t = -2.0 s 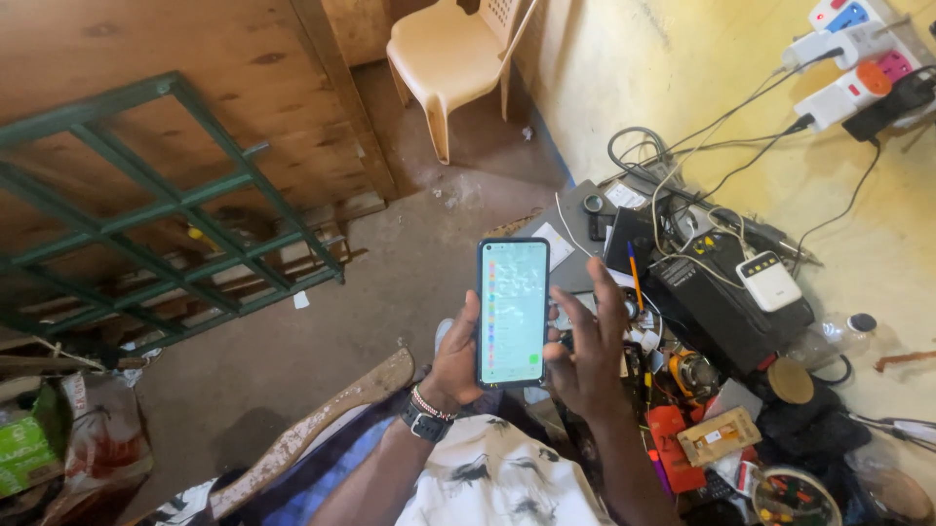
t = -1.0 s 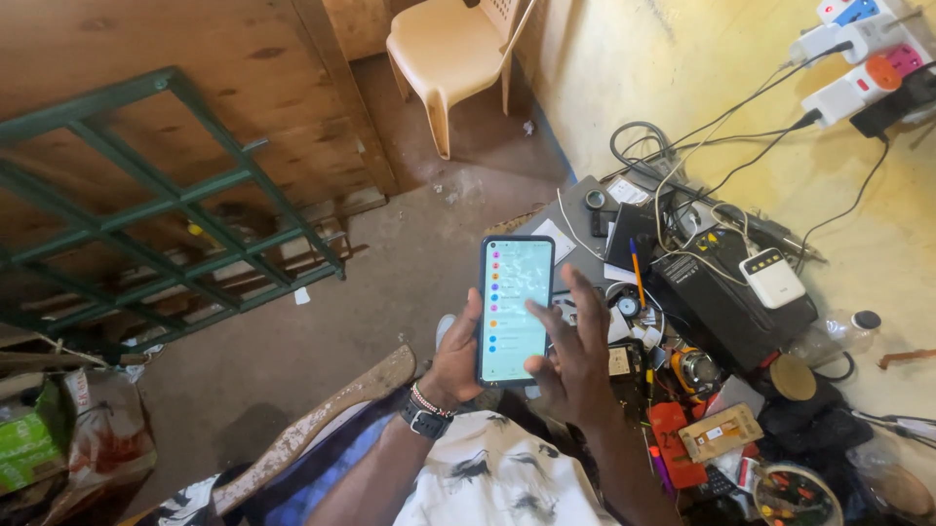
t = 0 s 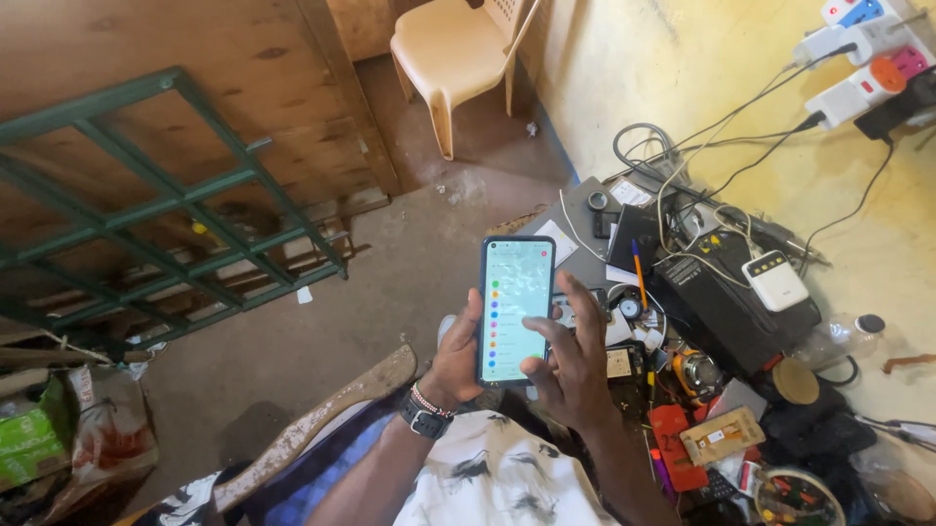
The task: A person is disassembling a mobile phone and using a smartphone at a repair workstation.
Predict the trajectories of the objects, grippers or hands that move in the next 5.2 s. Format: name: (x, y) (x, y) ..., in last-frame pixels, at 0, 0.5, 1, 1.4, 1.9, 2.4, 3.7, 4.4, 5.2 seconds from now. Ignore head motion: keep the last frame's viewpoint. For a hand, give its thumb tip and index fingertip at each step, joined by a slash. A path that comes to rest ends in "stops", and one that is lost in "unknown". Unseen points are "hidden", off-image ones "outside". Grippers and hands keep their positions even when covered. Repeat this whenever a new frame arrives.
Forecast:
left hand: (480, 285)/(536, 291) (479, 285)/(536, 293) (479, 287)/(534, 288) (474, 286)/(531, 288) (475, 287)/(532, 298) (479, 286)/(537, 294) (472, 293)/(541, 297) (485, 287)/(549, 292) (482, 292)/(555, 304)
right hand: (528, 371)/(528, 322) (531, 369)/(530, 309) (532, 373)/(532, 317) (518, 375)/(522, 332) (516, 373)/(523, 332) (522, 373)/(529, 340) (544, 383)/(532, 335) (534, 378)/(523, 328) (559, 381)/(562, 317)

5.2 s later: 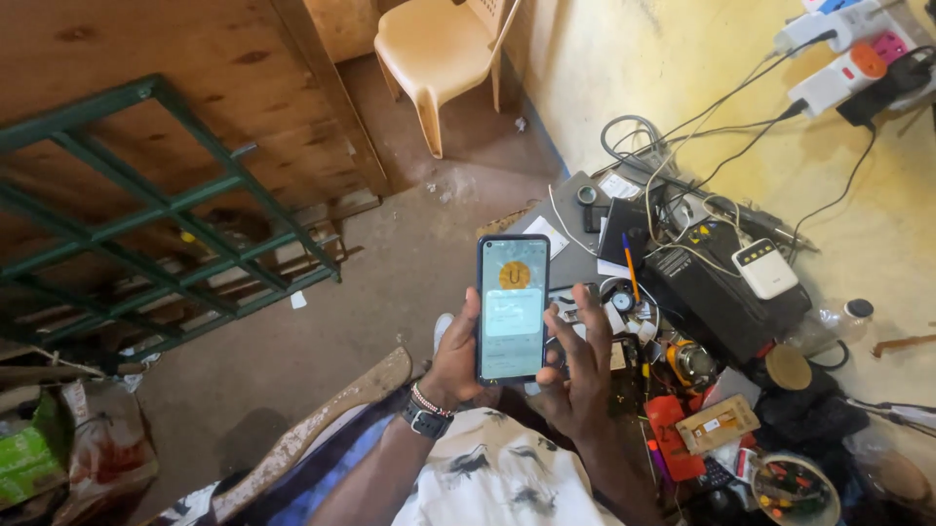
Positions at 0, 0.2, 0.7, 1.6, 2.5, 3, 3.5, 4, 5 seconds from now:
black smartphone with lit screen: (513, 308) (514, 312) (520, 320) (524, 317) (520, 317) (527, 321) (530, 320) (526, 321) (523, 323)
left hand: (470, 291)/(544, 300) (471, 295)/(541, 297) (478, 301)/(542, 301) (480, 297)/(551, 301) (482, 299)/(546, 301) (494, 298)/(547, 300) (497, 293)/(551, 300) (488, 298)/(543, 297) (478, 306)/(538, 305)
right hand: (548, 378)/(549, 313) (534, 385)/(530, 322) (512, 397)/(510, 330) (554, 389)/(538, 354) (561, 384)/(553, 333) (580, 378)/(564, 331) (574, 374)/(565, 332) (567, 379)/(559, 333) (558, 377)/(552, 329)

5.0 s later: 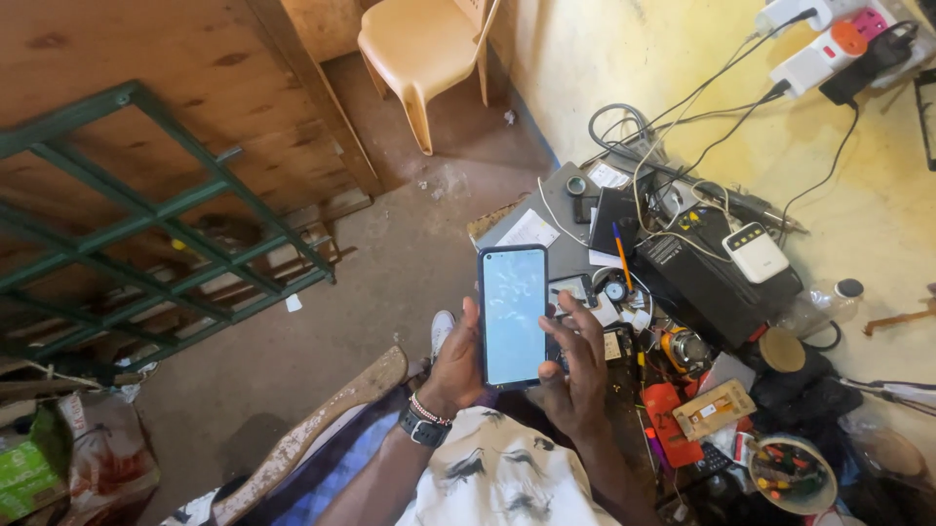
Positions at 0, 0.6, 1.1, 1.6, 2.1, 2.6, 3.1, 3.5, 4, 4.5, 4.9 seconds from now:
black smartphone with lit screen: (513, 316) (493, 311) (490, 308) (518, 321) (539, 338) (514, 335) (517, 336) (544, 341) (558, 362) (519, 364) (513, 384)
left hand: (468, 301)/(528, 298) (444, 299)/(511, 293) (440, 294)/(510, 287) (490, 293)/(532, 305) (520, 296)/(563, 320) (480, 298)/(535, 317) (483, 301)/(537, 317) (507, 305)/(567, 332) (532, 322)/(586, 353) (494, 328)/(534, 362) (493, 355)/(518, 374)
right hand: (549, 369)/(542, 321) (538, 367)/(529, 320) (537, 352)/(532, 305) (557, 344)/(545, 320) (560, 366)/(546, 366) (533, 360)/(528, 365) (539, 359)/(531, 364) (563, 369)/(548, 357) (581, 392)/(565, 376) (532, 398)/(538, 384) (499, 415)/(521, 395)

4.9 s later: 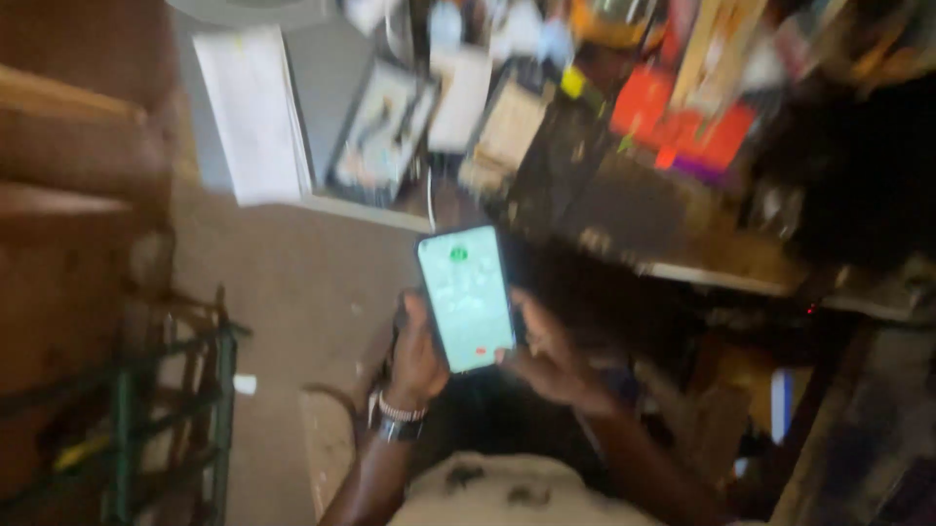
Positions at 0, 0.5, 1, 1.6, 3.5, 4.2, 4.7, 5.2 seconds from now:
black smartphone with lit screen: (468, 298) (474, 421) (457, 469) (474, 474) (488, 451) (498, 415) (492, 415) (501, 426)
left hand: (408, 297)/(463, 277) (423, 418)/(463, 371) (389, 480)/(450, 461) (424, 478)/(465, 430) (438, 452)/(492, 421) (450, 423)/(486, 380) (450, 423)/(483, 377) (453, 428)/(494, 390)
right hand: (488, 356)/(490, 297) (487, 499)/(506, 404) (483, 524)/(492, 433) outside/(496, 441) (879, 347)/(875, 362) outside outside outside

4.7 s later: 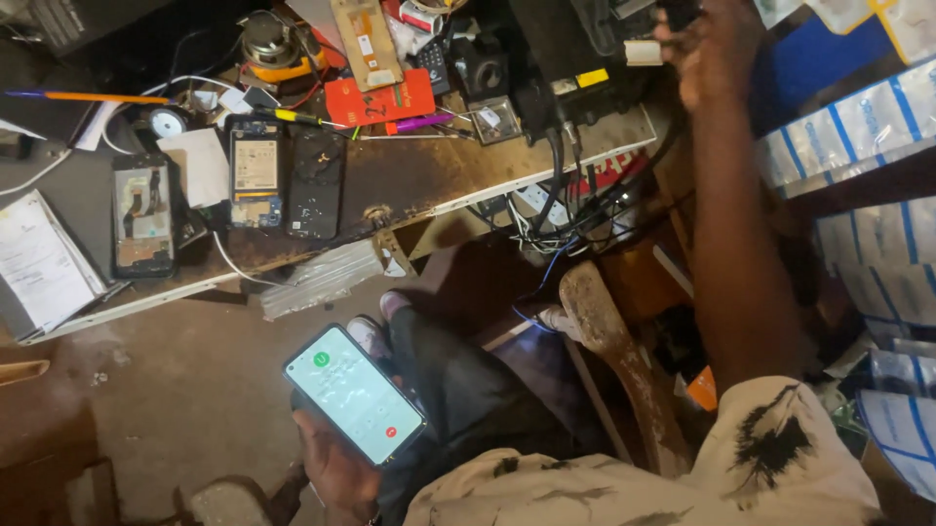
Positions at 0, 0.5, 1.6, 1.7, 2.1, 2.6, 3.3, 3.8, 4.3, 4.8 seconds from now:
black smartphone with lit screen: (354, 394) (359, 396) (392, 451) (391, 440) (390, 446) (390, 443) outside outside outside outside
gold and black keypad phone: hidden hidden hidden hidden hidden (724, 274) (449, 325) (446, 332) (395, 352) (404, 346)
left hand: (296, 415)/(336, 368) (296, 415)/(335, 368) (314, 458)/(351, 413) (309, 459)/(351, 434) (312, 456)/(357, 411) (319, 445)/(368, 402) (288, 499)/(330, 436) (289, 502)/(330, 436) (285, 495)/(321, 447) (284, 483)/(328, 435)
right hand: outside (622, 53)/(629, 50) (566, 329)/(558, 334) (701, 275)/(703, 284) (782, 264)/(791, 278) (735, 295)/(710, 270) (489, 342)/(423, 325) (487, 356)/(415, 326) (424, 380)/(381, 333) (428, 379)/(393, 325)

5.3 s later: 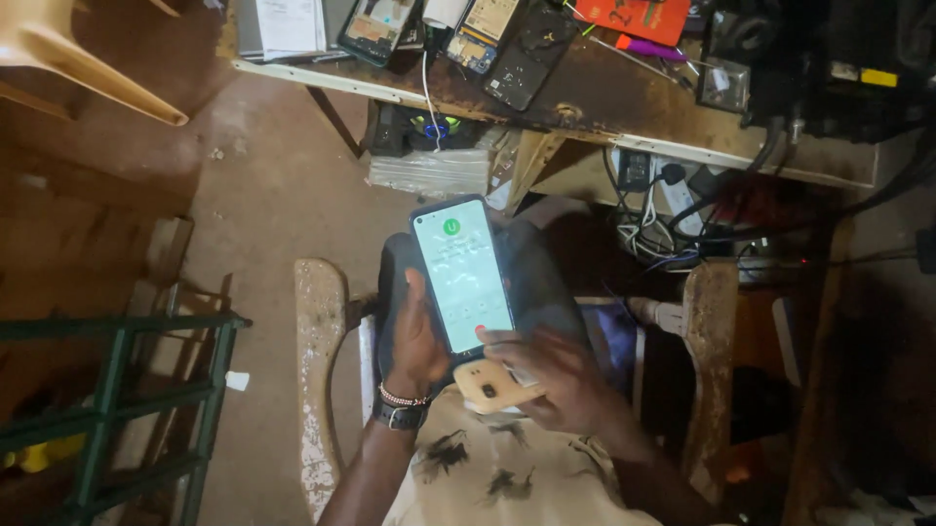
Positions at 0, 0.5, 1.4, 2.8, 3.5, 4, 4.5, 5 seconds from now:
black smartphone with lit screen: (462, 276) (477, 269) (842, 32) (880, 17) stops
gold and black keypad phone: (500, 384) (538, 361) (824, 195) (492, 174) (279, 283) (293, 269) (374, 252) (478, 186)
left hand: (406, 276)/(467, 257) (422, 267)/(485, 249) outside/(820, 38) (496, 178)/(495, 148) (234, 288)/(321, 277) (254, 280)/(333, 265) (347, 250)/(406, 251) (447, 159)/(497, 168)
right hand: (505, 391)/(488, 352) (535, 371)/(524, 328) (843, 192)/(823, 183) (515, 233)/(516, 168) (295, 285)/(291, 272) (297, 288)/(289, 280) (381, 262)/(369, 257) (536, 151)/(527, 152)

